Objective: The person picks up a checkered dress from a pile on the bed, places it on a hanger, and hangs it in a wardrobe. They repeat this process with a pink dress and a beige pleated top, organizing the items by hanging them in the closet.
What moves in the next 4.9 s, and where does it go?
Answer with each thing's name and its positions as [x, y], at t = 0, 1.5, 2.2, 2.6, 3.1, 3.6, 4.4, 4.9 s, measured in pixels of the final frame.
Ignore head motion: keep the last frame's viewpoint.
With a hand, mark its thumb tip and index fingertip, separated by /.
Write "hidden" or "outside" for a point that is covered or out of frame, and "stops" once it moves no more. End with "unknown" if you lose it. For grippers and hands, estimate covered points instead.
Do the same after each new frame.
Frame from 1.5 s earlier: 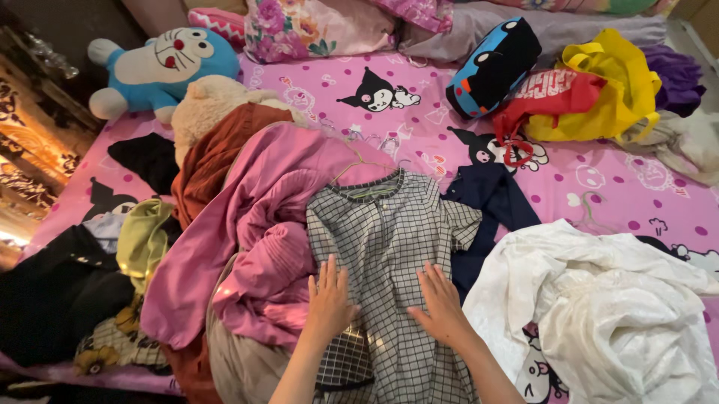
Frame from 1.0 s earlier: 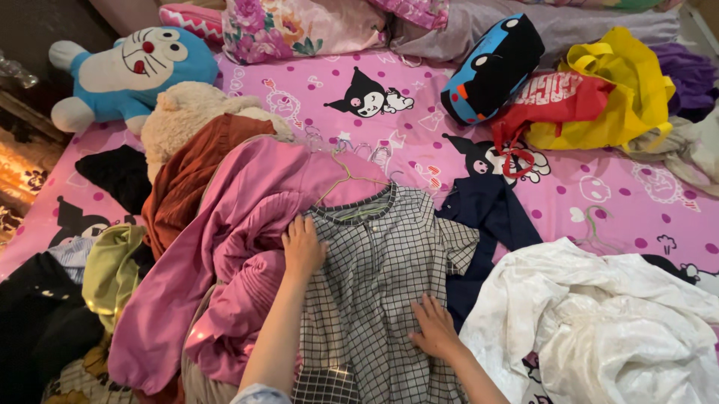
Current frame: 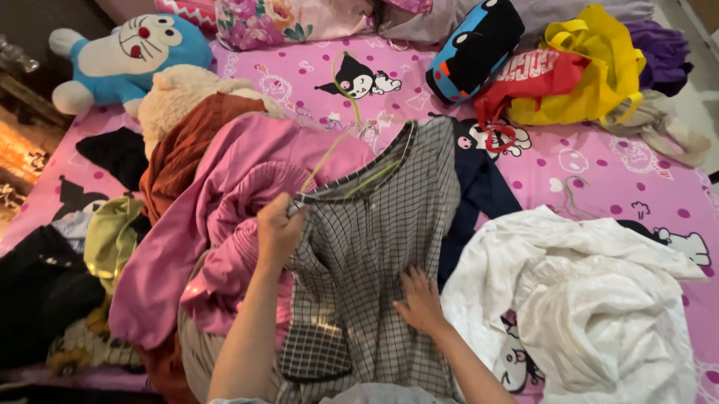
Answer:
checkered dress on green hanger: [371, 258] [380, 236] [373, 256] [375, 270] [371, 254] [376, 255] [365, 307] [356, 389]
left hand: [306, 206]/[288, 216] [172, 214]/[146, 257] [260, 271]/[259, 278] [255, 274]/[256, 277] [266, 277]/[261, 292] [266, 286]/[263, 307] [204, 321]/[206, 350] outside
right hand: [396, 303]/[404, 272] [501, 215]/[490, 200] [427, 347]/[427, 332] [470, 301]/[467, 301] [454, 302]/[458, 272] [443, 304]/[440, 287] [488, 321]/[480, 309] [473, 354]/[461, 354]

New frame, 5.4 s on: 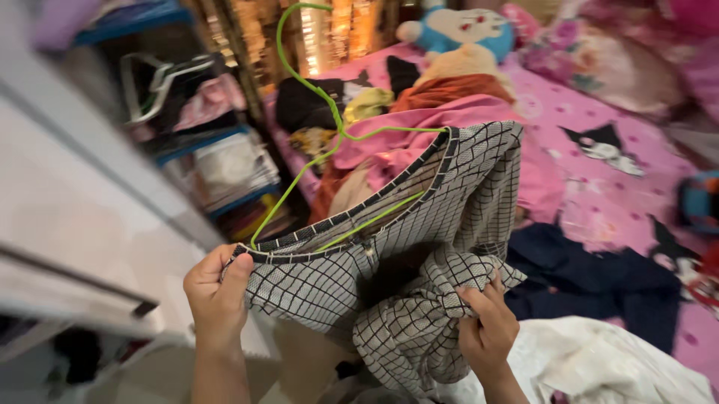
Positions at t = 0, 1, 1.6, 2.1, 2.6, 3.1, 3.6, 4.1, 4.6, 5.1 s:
checkered dress on green hanger: [388, 258] outside outside outside outside outside outside hidden hidden hidden
left hand: [244, 256]/[247, 267] outside outside unknown
right hand: [473, 308]/[464, 288] outside outside outside outside outside outside outside outside outside

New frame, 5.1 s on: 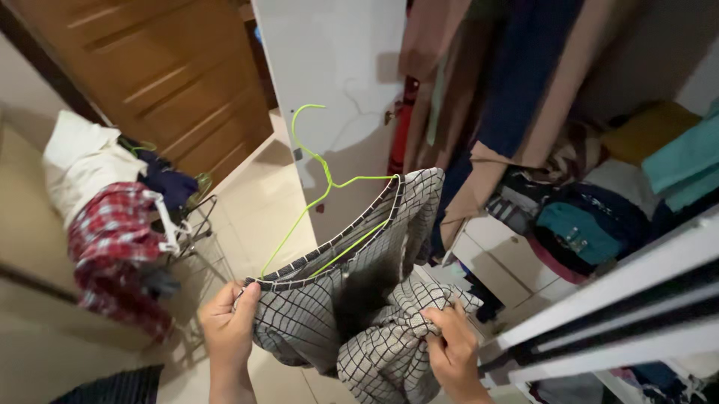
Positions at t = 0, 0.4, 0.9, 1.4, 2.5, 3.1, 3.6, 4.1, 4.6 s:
checkered dress on green hanger: [359, 297] [360, 291] [376, 277] [395, 289] [407, 258] [451, 221] [513, 156] [527, 110] [526, 99]
left hand: [253, 286]/[250, 307] [267, 270]/[258, 293] [278, 259]/[274, 279] [294, 269]/[288, 288] [306, 228]/[306, 240] [379, 172]/[367, 190] [475, 43]/[444, 74] outside outside
right hand: [434, 332]/[425, 313] [427, 323]/[421, 305] [452, 326]/[447, 306] [465, 330]/[462, 312] [475, 309]/[468, 289] [505, 267]/[500, 249] [540, 228]/[540, 206] [544, 201]/[553, 176] [552, 195]/[560, 172]

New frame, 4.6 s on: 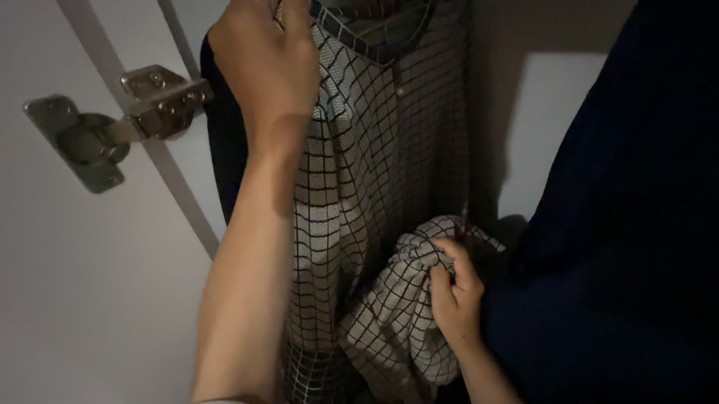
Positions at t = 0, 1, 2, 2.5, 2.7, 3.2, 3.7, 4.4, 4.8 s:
checkered dress on green hanger: [376, 191] [328, 169] [122, 332] [122, 332] [122, 332] hidden hidden hidden hidden
left hand: outside/[295, 6] outside outside/[368, 357] outside outside outside unknown
right hand: [437, 265]/[434, 241] [381, 306]/[388, 293] outside outside outside outside unknown

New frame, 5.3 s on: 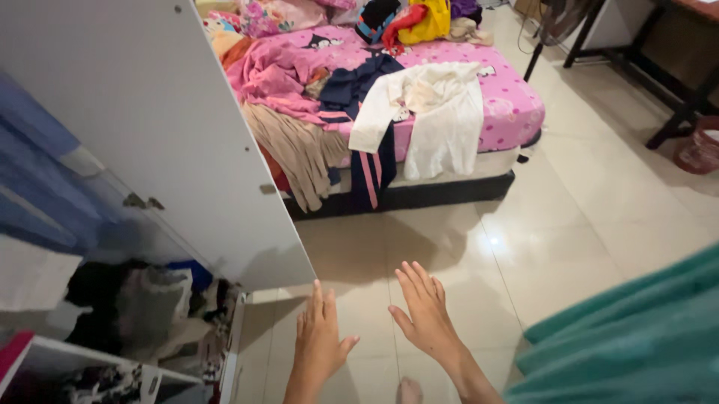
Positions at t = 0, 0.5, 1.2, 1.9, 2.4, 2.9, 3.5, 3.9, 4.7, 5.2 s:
pink pleated dress on clear hanger: [281, 73] [281, 73] [281, 73] [281, 73] [281, 73] [281, 73] [281, 73] [281, 73] [267, 34] [267, 8]
left hand: [356, 338]/[329, 288] [366, 267]/[340, 227] [361, 195]/[340, 161] [345, 143]/[328, 116] [346, 104]/[329, 79] [348, 87]/[329, 66] [322, 73]/[305, 54] [297, 60]/[280, 41] [269, 55]/[264, 40] [293, 22]/[293, 15]
right hand: [394, 308]/[400, 272] [400, 239]/[406, 207] [390, 173]/[395, 143] [369, 123]/[374, 98] [368, 83]/[372, 61] [367, 64]/[368, 45] [340, 52]/[340, 34] [313, 41]/[314, 24] [306, 37]/[306, 21] [306, 32]/[305, 16]

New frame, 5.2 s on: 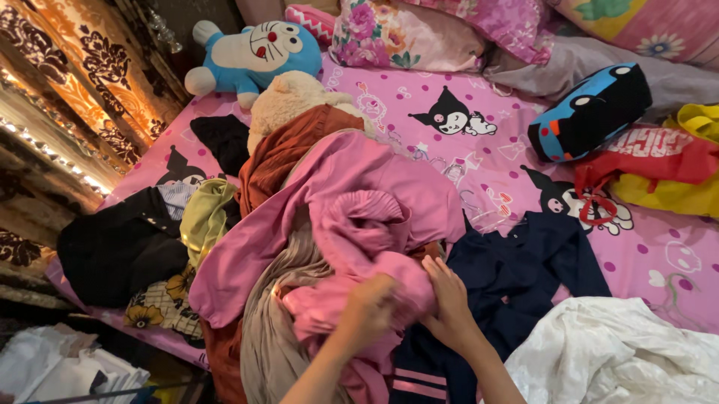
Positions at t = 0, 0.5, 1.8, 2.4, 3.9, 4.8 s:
pink pleated dress on clear hanger: [348, 247] [421, 284] [380, 249] [374, 311] [363, 289] [362, 279]
left hand: [392, 304]/[397, 294] [392, 297]/[390, 254] [372, 226]/[360, 223] [332, 352]/[323, 339] [305, 258]/[300, 252] [200, 385]/[174, 374]
right hand: [416, 308]/[428, 268] [481, 301]/[480, 277] [443, 326]/[443, 299] [434, 329]/[434, 302] [436, 324]/[442, 291] [464, 267]/[459, 265]

